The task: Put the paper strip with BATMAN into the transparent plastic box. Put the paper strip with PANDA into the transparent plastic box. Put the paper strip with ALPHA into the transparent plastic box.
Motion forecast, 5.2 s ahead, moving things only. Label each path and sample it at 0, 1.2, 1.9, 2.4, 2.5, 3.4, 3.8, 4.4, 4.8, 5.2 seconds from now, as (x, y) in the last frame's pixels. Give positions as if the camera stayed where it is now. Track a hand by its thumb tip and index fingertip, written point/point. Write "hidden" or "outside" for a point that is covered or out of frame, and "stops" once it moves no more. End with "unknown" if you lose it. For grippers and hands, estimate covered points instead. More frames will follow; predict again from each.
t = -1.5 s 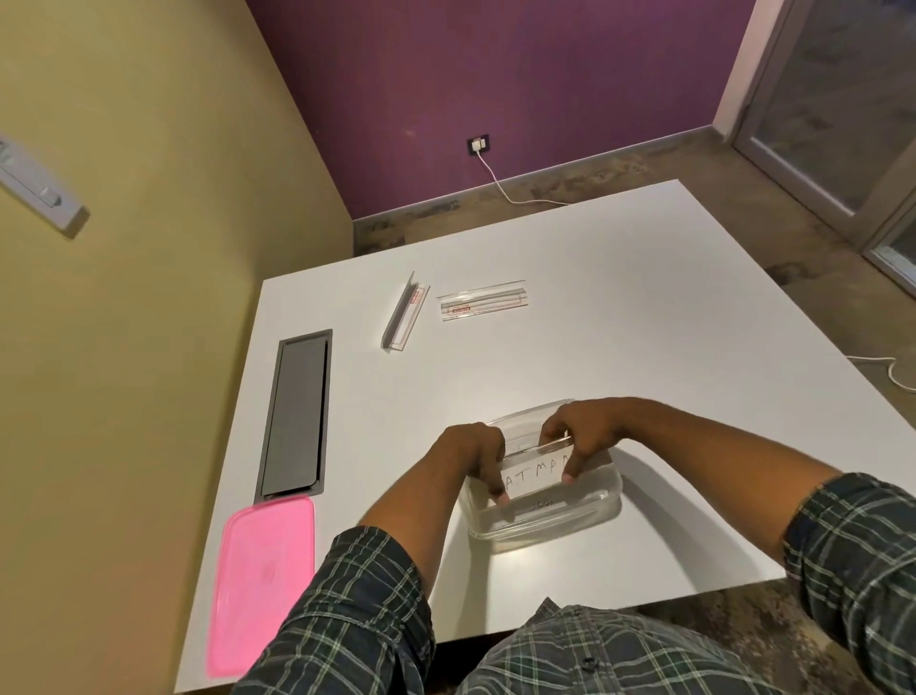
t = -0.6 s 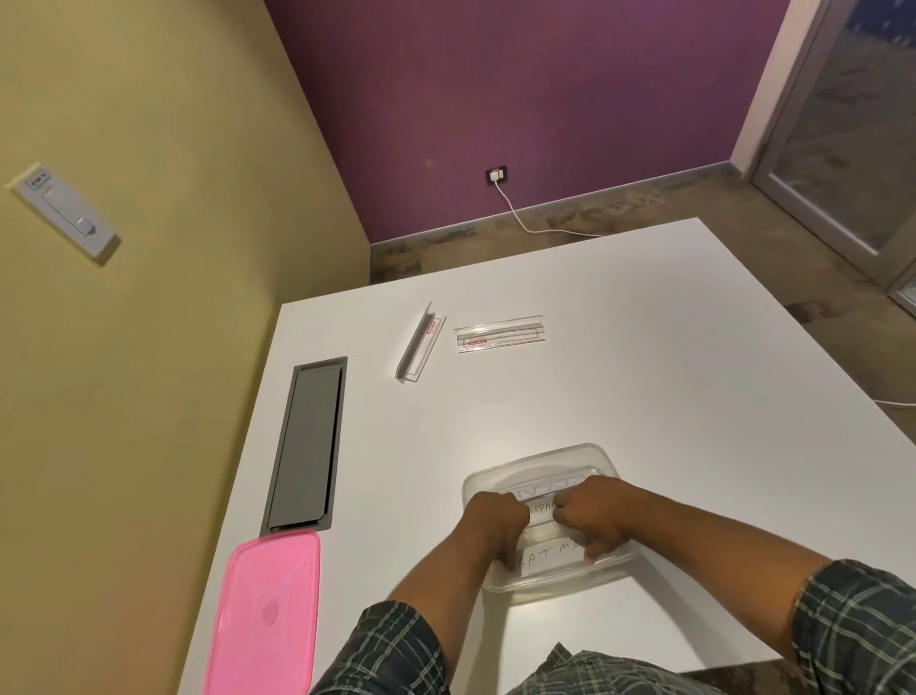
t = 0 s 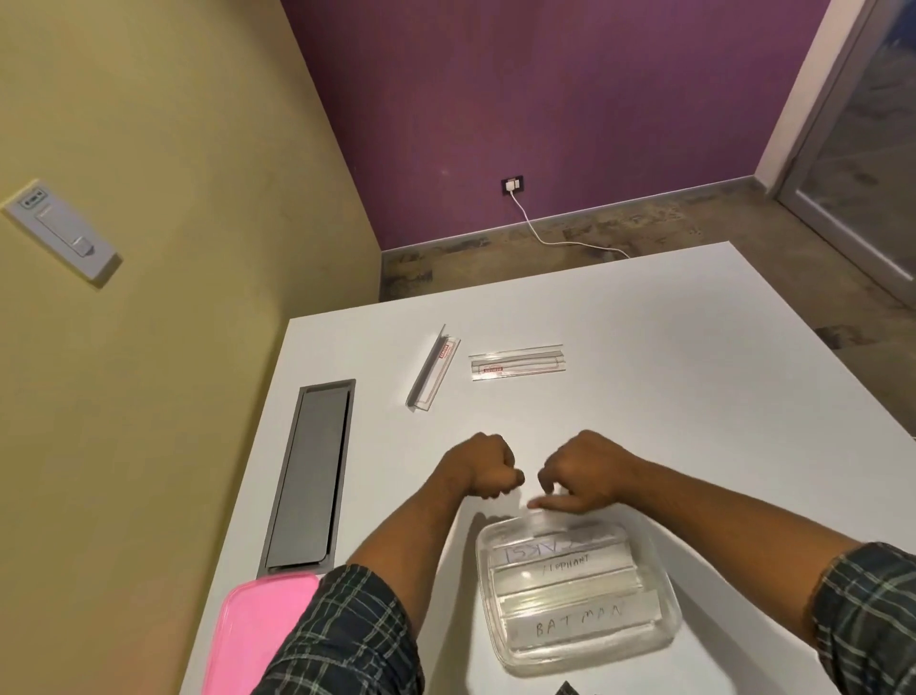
PANDA paper strip in clear holder: (518, 363) (511, 356) (552, 424) (576, 500) (587, 515) (571, 557) (560, 566) stops
left hand: (512, 476)/(498, 487) (497, 381)/(486, 353) (489, 393)/(511, 351) (516, 473)/(540, 435) (519, 493)/(542, 450) (515, 579)/(507, 552) (494, 565)/(499, 554) (489, 483)/(479, 491) (430, 419)/(424, 400) (428, 425)/(407, 387)
right hand: (531, 492)/(552, 481) (533, 343)/(534, 349) (562, 391)/(559, 385) (554, 449)/(550, 446) (557, 464)/(552, 459) (606, 567)/(595, 531) (603, 560)/(595, 541) (513, 479)/(529, 477) (461, 399)/(468, 399) (427, 382)/(436, 386)

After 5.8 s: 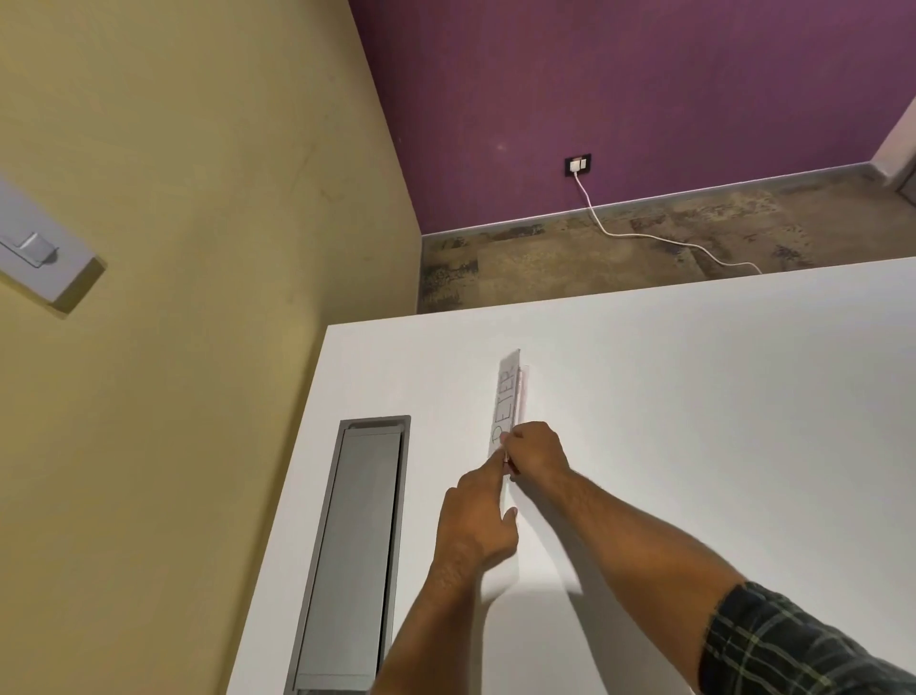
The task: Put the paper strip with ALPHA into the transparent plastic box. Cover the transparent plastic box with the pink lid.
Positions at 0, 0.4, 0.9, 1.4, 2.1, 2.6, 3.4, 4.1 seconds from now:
ALPHA paper strip in clear holder: (507, 408) (524, 455) (616, 554) outside outside outside outside outside
left hand: (518, 512)/(509, 447) (543, 541)/(533, 453) (582, 624)/(590, 508) outside outside outside outside outside
right hand: (513, 440)/(515, 459) (580, 475)/(570, 493) (722, 601)/(686, 589) outside outside outside outside outside

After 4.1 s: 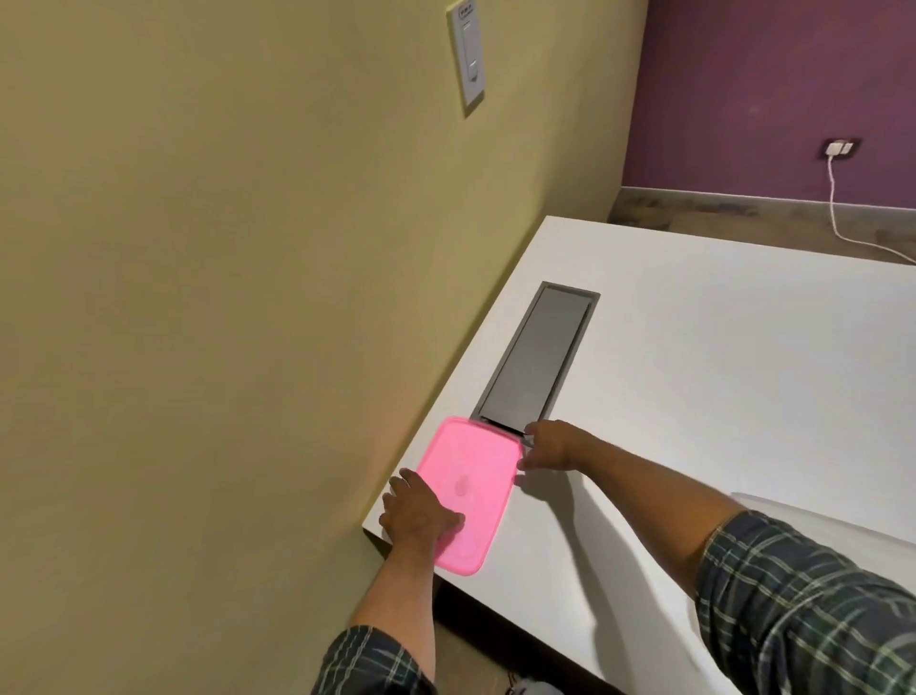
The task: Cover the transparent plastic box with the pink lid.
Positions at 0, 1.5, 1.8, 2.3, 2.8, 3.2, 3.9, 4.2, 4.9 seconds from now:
pink lid: (462, 490) (549, 411) (636, 412) (736, 507) (769, 557) (744, 559) (747, 553) (744, 551) (739, 555)
left hand: (463, 519)/(400, 472) (491, 408)/(514, 463) (595, 442)/(609, 472) (757, 537)/(704, 465) (803, 611)/(753, 505) (754, 593)/(730, 541) (753, 579)/(750, 535) (753, 513)/(719, 506) (745, 484)/(722, 492)
right hand: (519, 464)/(530, 442) (674, 402)/(673, 397) (816, 428)/(818, 420) outside outside outside/(914, 545) outside outside outside

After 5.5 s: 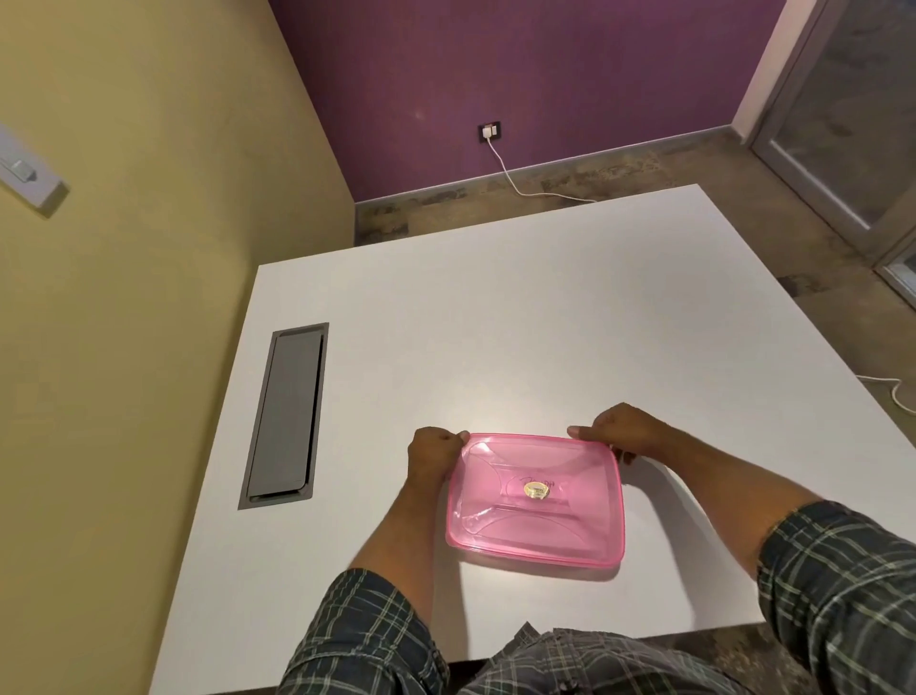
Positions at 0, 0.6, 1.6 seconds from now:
pink lid: (537, 496) (521, 465) (521, 466)
transparent plastic box: (537, 509) (522, 479) (522, 479)
left hand: (464, 439)/(451, 457) (438, 437)/(435, 450) (469, 549)/(444, 432)
right hand: (573, 430)/(605, 449) (575, 410)/(569, 402) (602, 512)/(580, 443)

